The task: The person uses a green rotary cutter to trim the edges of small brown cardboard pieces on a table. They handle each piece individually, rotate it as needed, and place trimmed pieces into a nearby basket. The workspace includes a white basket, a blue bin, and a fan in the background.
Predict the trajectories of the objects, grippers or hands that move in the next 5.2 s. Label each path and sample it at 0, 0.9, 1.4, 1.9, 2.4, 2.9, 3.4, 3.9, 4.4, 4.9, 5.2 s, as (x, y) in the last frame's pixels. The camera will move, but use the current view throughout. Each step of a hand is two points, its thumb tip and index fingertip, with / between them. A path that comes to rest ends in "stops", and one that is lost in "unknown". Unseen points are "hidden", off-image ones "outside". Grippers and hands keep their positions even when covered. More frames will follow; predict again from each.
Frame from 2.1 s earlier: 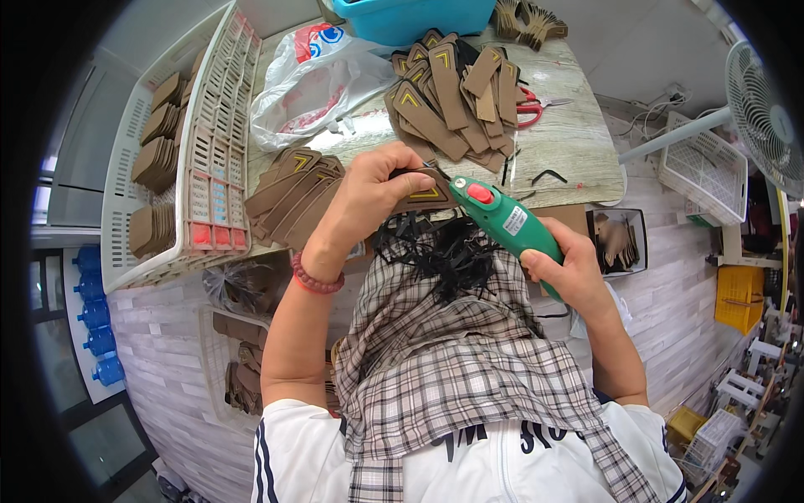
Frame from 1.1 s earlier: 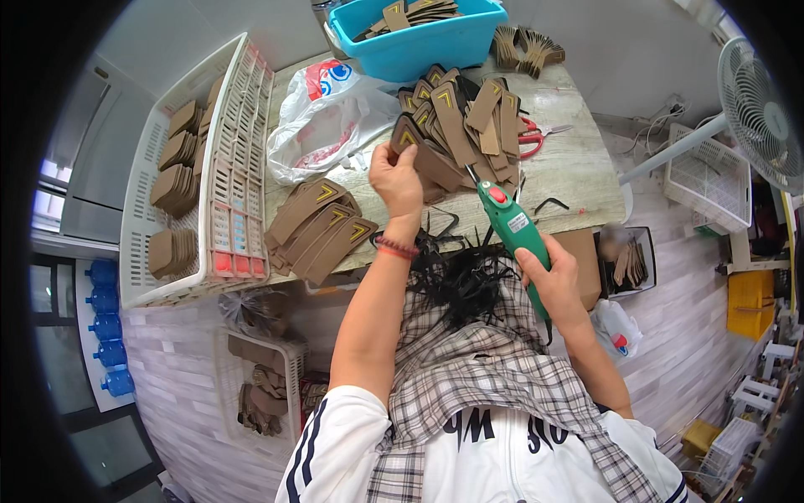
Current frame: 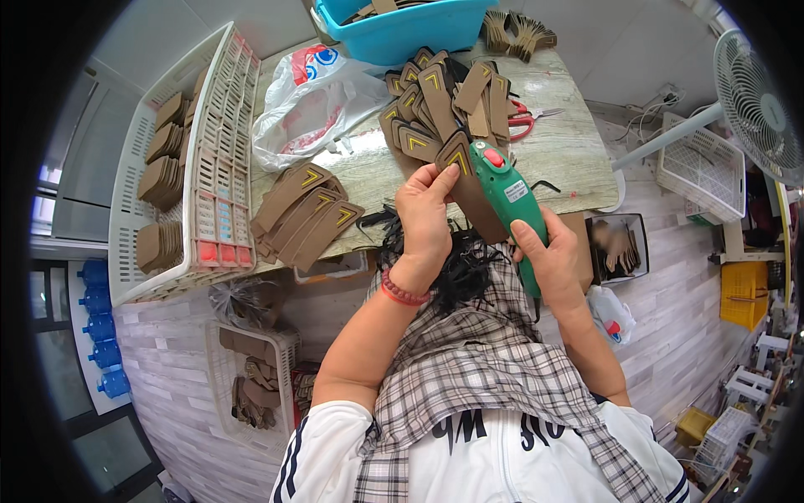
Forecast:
green electric cutter: (513, 197) (522, 217) (514, 223) (517, 215) (510, 216) (489, 219) (495, 210) (507, 212) (515, 218) (516, 222) (503, 217)
brown piece with yellow chevron: (470, 186) (426, 171) (423, 190) (341, 194) (280, 200) stops
brown piece with yellow chevron: hidden hidden (431, 150) (431, 150) (420, 150) (428, 174) (452, 192) (429, 200) (421, 180) (420, 191) (423, 203)
left hand: (451, 166)/(455, 166) (422, 164)/(423, 160) (427, 181)/(425, 180) (323, 154)/(313, 152) (403, 145)/(393, 149) (410, 154)/(412, 156) (435, 171)/(438, 173) (427, 173)/(430, 169) (419, 173)/(420, 171) (422, 182)/(420, 180) (422, 194)/(423, 192)
right hand: (514, 224)/(513, 213) (529, 245)/(527, 225) (529, 252)/(526, 228) (523, 237)/(520, 228) (515, 238)/(514, 229) (492, 245)/(497, 228) (498, 239)/(502, 221) (510, 239)/(510, 223) (523, 247)/(522, 226) (531, 251)/(530, 232) (520, 244)/(519, 222)

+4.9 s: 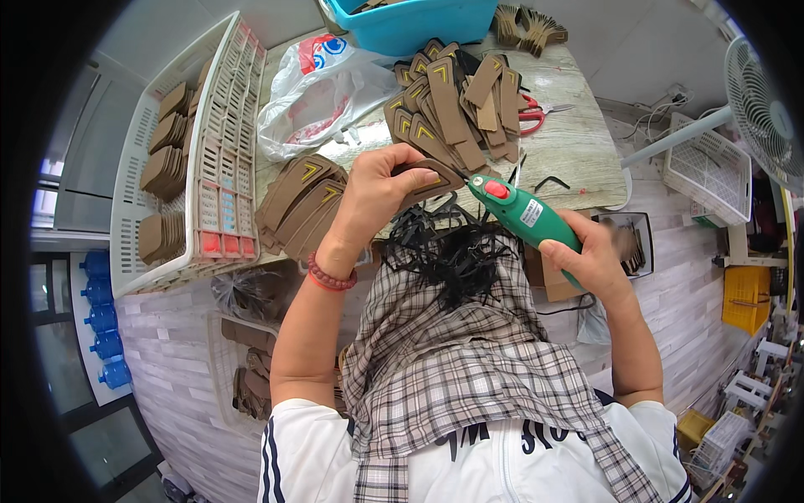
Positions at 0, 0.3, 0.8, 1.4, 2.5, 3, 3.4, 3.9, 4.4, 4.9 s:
green electric cutter: (526, 216) (513, 211) (535, 219) (541, 227) (523, 193) (529, 200) (539, 212) (539, 235) (530, 251) (498, 241)
brown piece with yellow chevron: (430, 182) (432, 195) (290, 152) stops
brown piece with yellow chevron: hidden hidden hidden (439, 145) (469, 139) (482, 167) (488, 200) (435, 202) (421, 201) (418, 221)
left hand: (431, 174)/(430, 172) (431, 186)/(432, 184) (342, 202)/(313, 158) (382, 138)/(375, 138) (454, 123)/(451, 121) (468, 149)/(471, 148) (473, 170)/(477, 167) (437, 173)/(443, 172) (417, 193)/(419, 188) (419, 212)/(416, 213)
right hand: (541, 247)/(540, 228) (530, 239)/(529, 216) (539, 240)/(538, 229) (545, 249)/(543, 246) (524, 223)/(527, 211) (530, 230)/(532, 215) (539, 245)/(541, 226) (544, 273)/(544, 244) (547, 289)/(546, 254) (516, 281)/(518, 247)

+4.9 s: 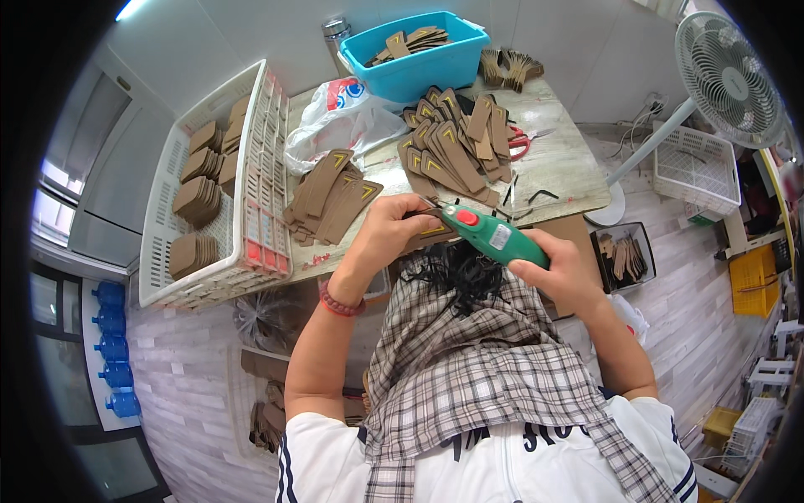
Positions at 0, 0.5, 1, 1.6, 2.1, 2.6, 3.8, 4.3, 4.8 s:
green electric cutter: (495, 238) (518, 231) (496, 220) (497, 213) (504, 210) (509, 216) (488, 223) (502, 229) (498, 227)
brown piece with yellow chevron: (431, 228) (324, 219) (324, 219) (324, 219) (324, 219) (324, 219) hidden hidden hidden
brown piece with yellow chevron: (442, 176) (442, 176) (412, 179) (446, 181) (470, 211) (435, 213) (375, 196) (328, 225) (328, 225)
left hand: (431, 221)/(429, 223) (432, 177)/(412, 177) (398, 169)/(392, 165) (429, 167)/(429, 165) (451, 186)/(451, 183) (439, 185)/(442, 183) (380, 203)/(378, 200) (409, 171)/(389, 158) (400, 171)/(383, 163)
right hand: (513, 267)/(513, 243) (524, 251)/(524, 244) (502, 242)/(505, 232) (501, 238)/(504, 225) (507, 233)/(509, 221) (515, 240)/(516, 229) (498, 245)/(498, 234) (507, 246)/(509, 241) (501, 245)/(504, 242)

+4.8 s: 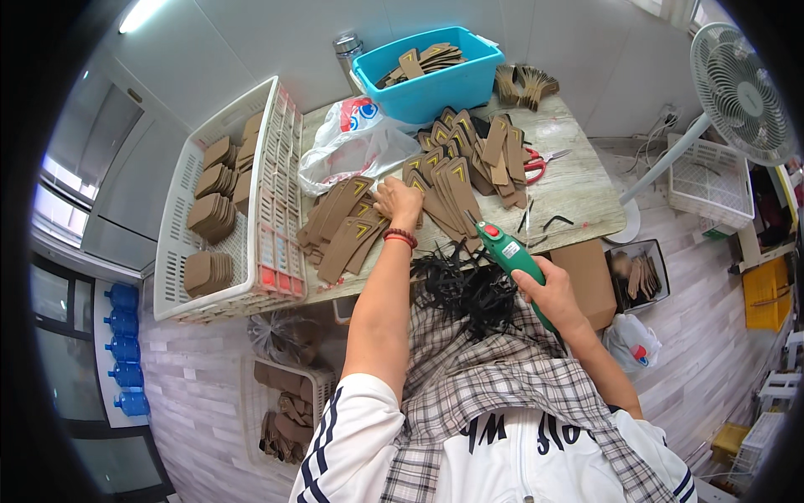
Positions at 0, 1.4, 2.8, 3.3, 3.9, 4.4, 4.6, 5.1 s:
green electric cutter: (513, 255) (528, 236) (533, 258) (509, 254) (534, 246) (530, 249) (530, 247) (520, 250)
brown piece with yellow chevron: (431, 202) (496, 234) (452, 228) (445, 242) (345, 251) stops
brown piece with yellow chevron: (461, 191) (461, 191) (461, 191) (461, 191) (461, 191) (461, 191) (465, 209) (454, 233)
left hand: (416, 193)/(399, 184) (475, 208)/(476, 208) (448, 219)/(437, 211) (444, 235)/(432, 222) (453, 194)/(443, 168) (458, 191)/(452, 170) (458, 193)/(449, 180) (448, 193)/(445, 192)
right hand: (516, 274)/(519, 270) (531, 260)/(532, 252) (543, 280)/(543, 268) (521, 274)/(521, 264) (541, 266)/(541, 265) (535, 267)/(535, 266) (535, 264)/(535, 266) (525, 269)/(527, 261)

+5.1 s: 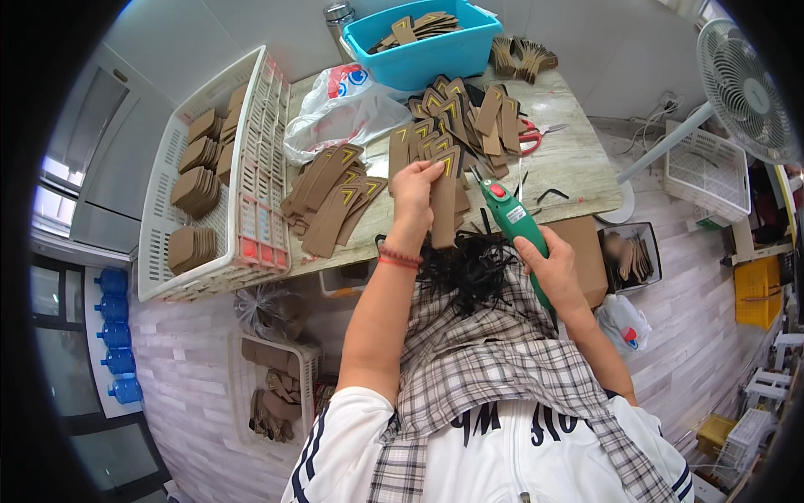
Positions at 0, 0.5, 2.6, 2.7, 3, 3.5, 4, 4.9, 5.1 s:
green electric cutter: (514, 220) (518, 216) (533, 221) (532, 221) (531, 226) (498, 216) (531, 223) (512, 212) (514, 212)
brown piece with yellow chevron: (445, 196) (470, 175) (448, 184) (447, 185) (443, 192) (431, 208) (331, 214) stops
brown piece with yellow chevron: hidden hidden (461, 148) (461, 148) (461, 148) (461, 148) (461, 148) (463, 178) (469, 183)
left hand: (439, 160)/(436, 159) (447, 152)/(442, 153) (443, 173)/(446, 175) (443, 173)/(446, 175) (441, 179)/(440, 181) (422, 195)/(422, 197) (452, 148)/(436, 142) (446, 155)/(442, 152) (454, 161)/(451, 158)
right hand: (518, 240)/(520, 232) (522, 240)/(523, 233) (542, 248)/(540, 234) (542, 249)/(540, 235) (544, 253)/(543, 239) (510, 237)/(508, 226) (537, 243)/(536, 241) (517, 237)/(520, 226) (518, 236)/(520, 225)

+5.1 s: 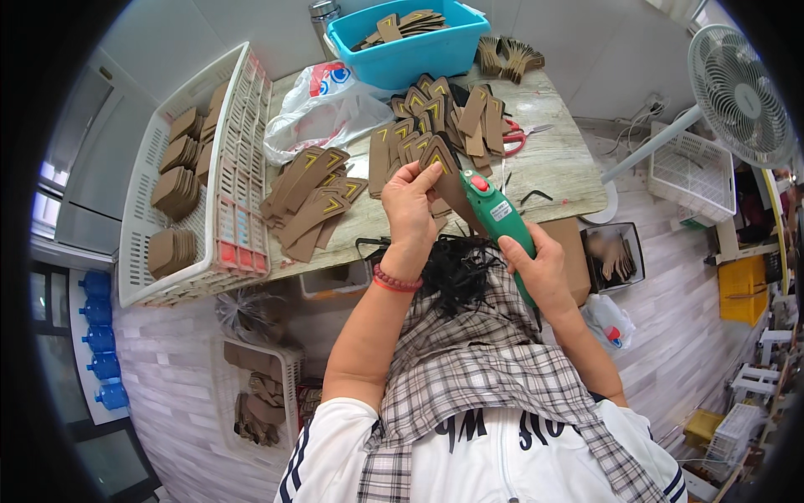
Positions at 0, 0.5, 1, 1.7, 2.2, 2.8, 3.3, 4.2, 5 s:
green electric cutter: (498, 215) (507, 209) (511, 216) (507, 227) (502, 231) (489, 215) (505, 228) (495, 216) (503, 215)
brown piece with yellow chevron: (451, 186) (463, 211) (426, 207) (417, 197) (414, 202) (368, 199) (306, 223) stops
brown piece with yellow chevron: hidden hidden hidden hidden hidden hidden (433, 174) (445, 180) (449, 214)
left hand: (436, 163)/(433, 160) (450, 179)/(449, 176) (434, 173)/(436, 171) (426, 190)/(426, 188) (423, 197)/(423, 195) (378, 201)/(379, 200) (428, 170)/(415, 139) (431, 167)/(428, 169) (442, 188)/(440, 186)
right hand: (502, 240)/(503, 228) (510, 235)/(510, 225) (517, 241)/(515, 233) (521, 252)/(519, 237) (520, 256)/(516, 241) (497, 237)/(496, 228) (509, 248)/(510, 244) (499, 238)/(500, 231) (507, 237)/(507, 230)

